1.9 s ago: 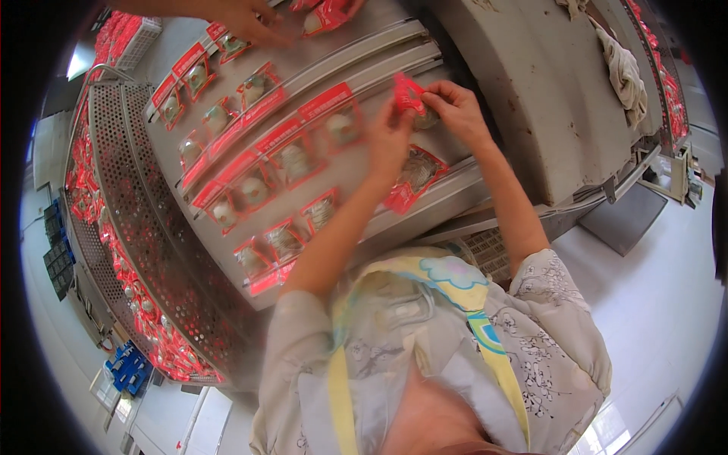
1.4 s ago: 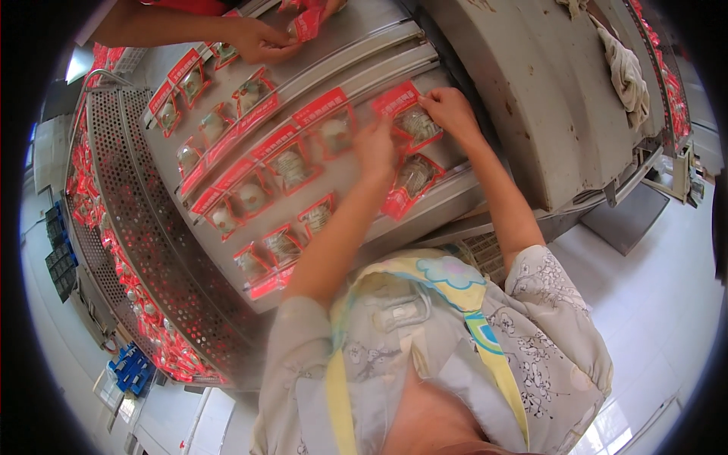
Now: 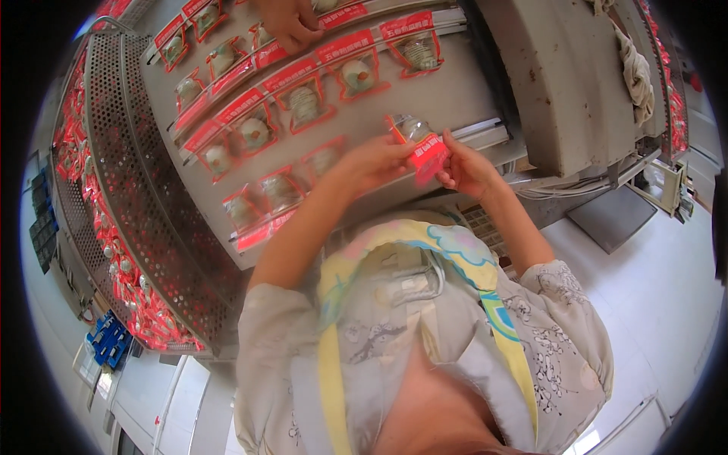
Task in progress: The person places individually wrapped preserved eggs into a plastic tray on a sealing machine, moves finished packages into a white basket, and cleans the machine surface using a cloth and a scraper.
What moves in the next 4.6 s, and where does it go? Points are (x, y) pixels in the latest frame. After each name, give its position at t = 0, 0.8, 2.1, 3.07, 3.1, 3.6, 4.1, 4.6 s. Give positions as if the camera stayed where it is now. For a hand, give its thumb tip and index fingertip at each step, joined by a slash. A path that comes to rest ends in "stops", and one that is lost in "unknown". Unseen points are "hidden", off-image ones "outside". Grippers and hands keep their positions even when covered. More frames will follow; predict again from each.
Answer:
red wrapped egg packet: (419, 143) (385, 124) hidden hidden hidden (380, 139) stops
red wrapped egg packet: hidden hidden hidden (552, 338) (559, 333) (500, 179) (449, 127) (441, 92)
left hand: (414, 143)/(418, 144) (369, 149)/(356, 133) (371, 161)/(395, 143) (516, 251)/(522, 241) (522, 256)/(527, 246) (488, 162)/(501, 164) (449, 127)/(450, 130) (430, 109)/(413, 87)
right hand: (443, 134)/(432, 158) (409, 134)/(422, 130) (492, 265)/(491, 256) (545, 340)/(542, 345) (550, 336)/(547, 341) (531, 184)/(519, 195) (463, 129)/(462, 133) (461, 104)/(466, 102)

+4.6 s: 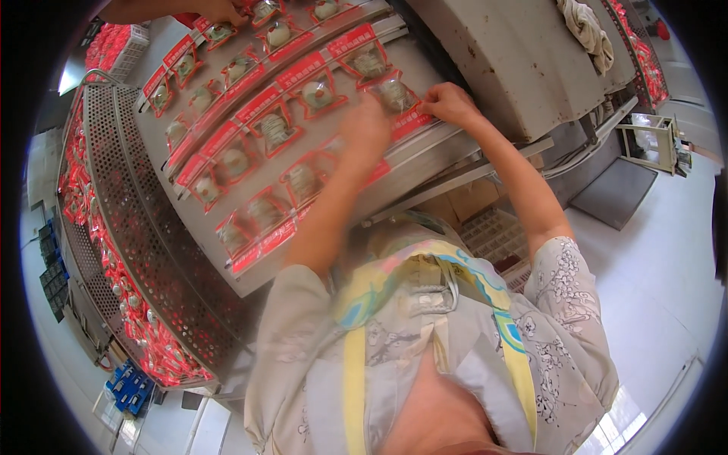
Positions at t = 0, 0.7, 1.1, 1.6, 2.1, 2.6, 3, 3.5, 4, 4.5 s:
red wrapped egg packet: (398, 101) (404, 121) (403, 121) (395, 124) stops
steel sealing machine lid with handle: (535, 57) (535, 57) (535, 57) (535, 57) (535, 57) (535, 57) (535, 57) (535, 57) (535, 57) outside
left hand: (391, 120)/(371, 103) (395, 139)/(377, 127) (418, 153)/(425, 144) (407, 155)/(422, 136) (455, 179)/(447, 160) (372, 73)/(358, 56) (367, 72)/(353, 52) (386, 54)/(356, 31) (378, 50)/(343, 33) (457, 155)/(440, 139)
right hand: (422, 110)/(427, 107) (426, 122)/(429, 118) (435, 122)/(437, 109) (511, 194)/(505, 187) (542, 195)/(535, 188) (559, 203)/(554, 197) (560, 201)/(556, 194) (561, 195)/(556, 188) (584, 181)/(580, 174) (625, 110)/(622, 92)

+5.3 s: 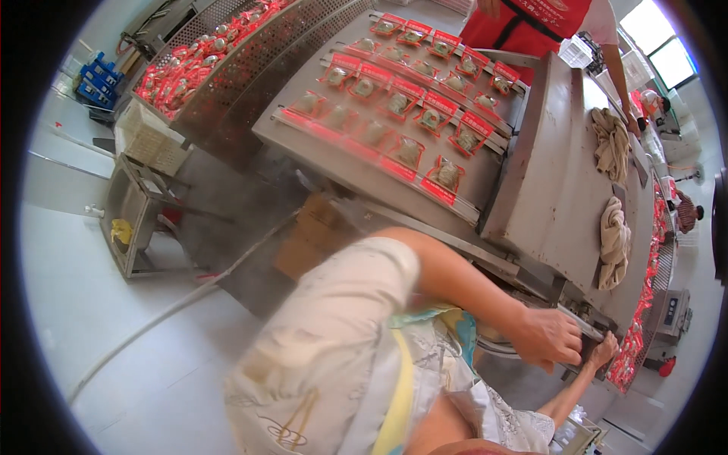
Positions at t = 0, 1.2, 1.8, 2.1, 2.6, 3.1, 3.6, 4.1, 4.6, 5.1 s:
steel sealing machine lid with handle: (586, 182) (412, 110) (435, 116) (431, 97) stops
red wrapped egg packet: hidden (533, 240) (533, 240) (533, 240) (534, 243) (550, 246) (563, 279) (570, 267) (649, 297) (646, 320)
red wrapped egg packet: hidden (550, 261) (550, 261) (550, 261) (550, 261) (550, 261) (555, 278) (566, 268) (644, 305) (635, 334)
bunch of red wrapped egg packets: hidden (582, 283) (582, 283) (582, 283) (594, 296) (586, 274) (598, 285) (627, 300) (648, 342) (651, 366)
left hand: (544, 368)/(573, 355) (334, 206)/(316, 183) (356, 205)/(348, 170) (511, 266)/(513, 235) (541, 259)/(541, 226) (564, 254)/(553, 246) (573, 290)/(562, 275) (582, 262)/(573, 266) (654, 303)/(650, 300) (635, 336)/(647, 325)
right hand: (605, 339)/(609, 332) (405, 243)/(416, 240) (373, 248)/(389, 223) (494, 304)/(515, 284) (573, 295)/(595, 290) (582, 276)/(591, 265) (605, 284)/(595, 271) (632, 299)/(628, 286) (649, 351)/(650, 339) (648, 373)/(650, 366)

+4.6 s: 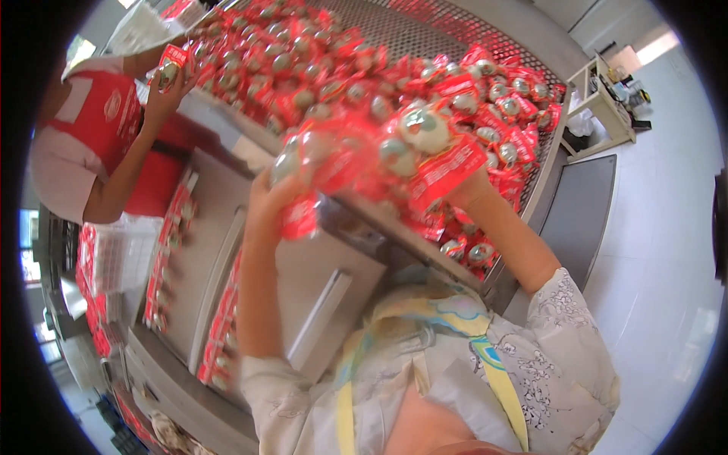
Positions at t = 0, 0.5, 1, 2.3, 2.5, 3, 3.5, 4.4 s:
red wrapped egg packet: (291, 176) (397, 64) hidden hidden hidden hidden hidden hidden
red wrapped egg packet: (326, 154) (426, 84) hidden hidden hidden hidden hidden hidden
bunch of red wrapped egg packets: (421, 150) (511, 70) (483, 93) (453, 72) (467, 42) hidden hidden hidden
red wrapped egg packet: (251, 277) (251, 277) (251, 277) (251, 277) (251, 277) (251, 277) (252, 272) (261, 296)
left hand: (296, 179)/(304, 159) (426, 96)/(409, 58) (473, 87)/(468, 60) (426, 81)/(411, 74) (390, 80)/(369, 71) (275, 269)/(249, 254) (230, 375)/(213, 388) (233, 362)/(217, 371)
right hand: (456, 128)/(417, 129) (526, 75)/(510, 64) (500, 78)/(468, 85) (465, 74)/(459, 73) (471, 49)/(469, 47) (466, 32)/(464, 32) (272, 300)/(253, 268) (272, 310)/(263, 288)

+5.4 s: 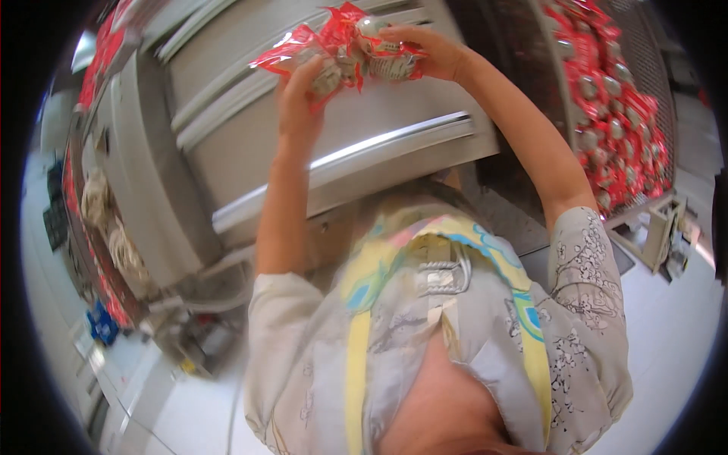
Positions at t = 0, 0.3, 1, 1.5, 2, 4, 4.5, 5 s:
red wrapped egg packet: (298, 63) outside hidden hidden hidden hidden hidden hidden
red wrapped egg packet: (323, 75) (586, 25) hidden hidden hidden hidden hidden hidden
red wrapped egg packet: (350, 51) (600, 44) hidden hidden hidden hidden hidden hidden
red wrapped egg packet: (371, 32) (614, 36) (653, 92) hidden hidden hidden hidden hidden
red wrapped egg packet: (394, 63) (631, 75) (648, 103) hidden hidden hidden hidden hidden
metal scraper: hidden hidden hidden hidden hidden (424, 194) (419, 176) (402, 175)
left hand: (308, 67)/(315, 56) (596, 14)/(596, 14) (655, 92)/(638, 69) (542, 158)/(536, 118) (446, 212)/(433, 173) (390, 298)/(397, 266) (349, 289)/(353, 269) (335, 288)/(339, 270)
right hand: (379, 37)/(364, 46) (629, 55)/(613, 34) (640, 102)/(661, 112) (638, 65)/(648, 69) (640, 77)/(649, 80) (414, 241)/(425, 221) (423, 208)/(432, 192) (407, 205)/(414, 190)

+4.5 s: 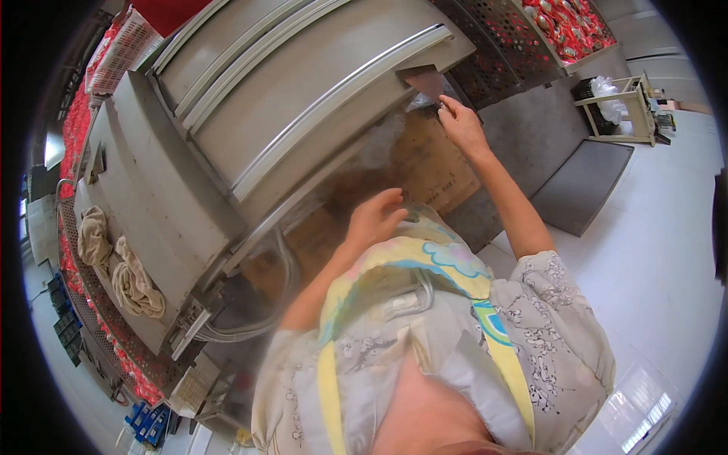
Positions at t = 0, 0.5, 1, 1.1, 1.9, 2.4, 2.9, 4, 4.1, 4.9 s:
metal scraper: (427, 86) (413, 86) (417, 94) (419, 86) (416, 99) (407, 109) (411, 83) (389, 114) (379, 111) (387, 124)
left hand: (403, 215)/(399, 192) (388, 222)/(385, 202) (390, 219)/(387, 198) (390, 218)/(387, 198) (385, 227)/(383, 207) (391, 226)/(387, 207) (399, 223)/(394, 204) (363, 234)/(359, 215) (361, 236)/(357, 217) (365, 232)/(361, 211)
right hand: (442, 110)/(443, 100) (428, 107)/(427, 100) (440, 111)/(434, 102) (439, 102)/(433, 95) (439, 115)/(434, 106) (431, 127)/(426, 118) (428, 97)/(423, 91) (413, 132)/(412, 122) (406, 131)/(404, 121) (419, 144)/(416, 133)

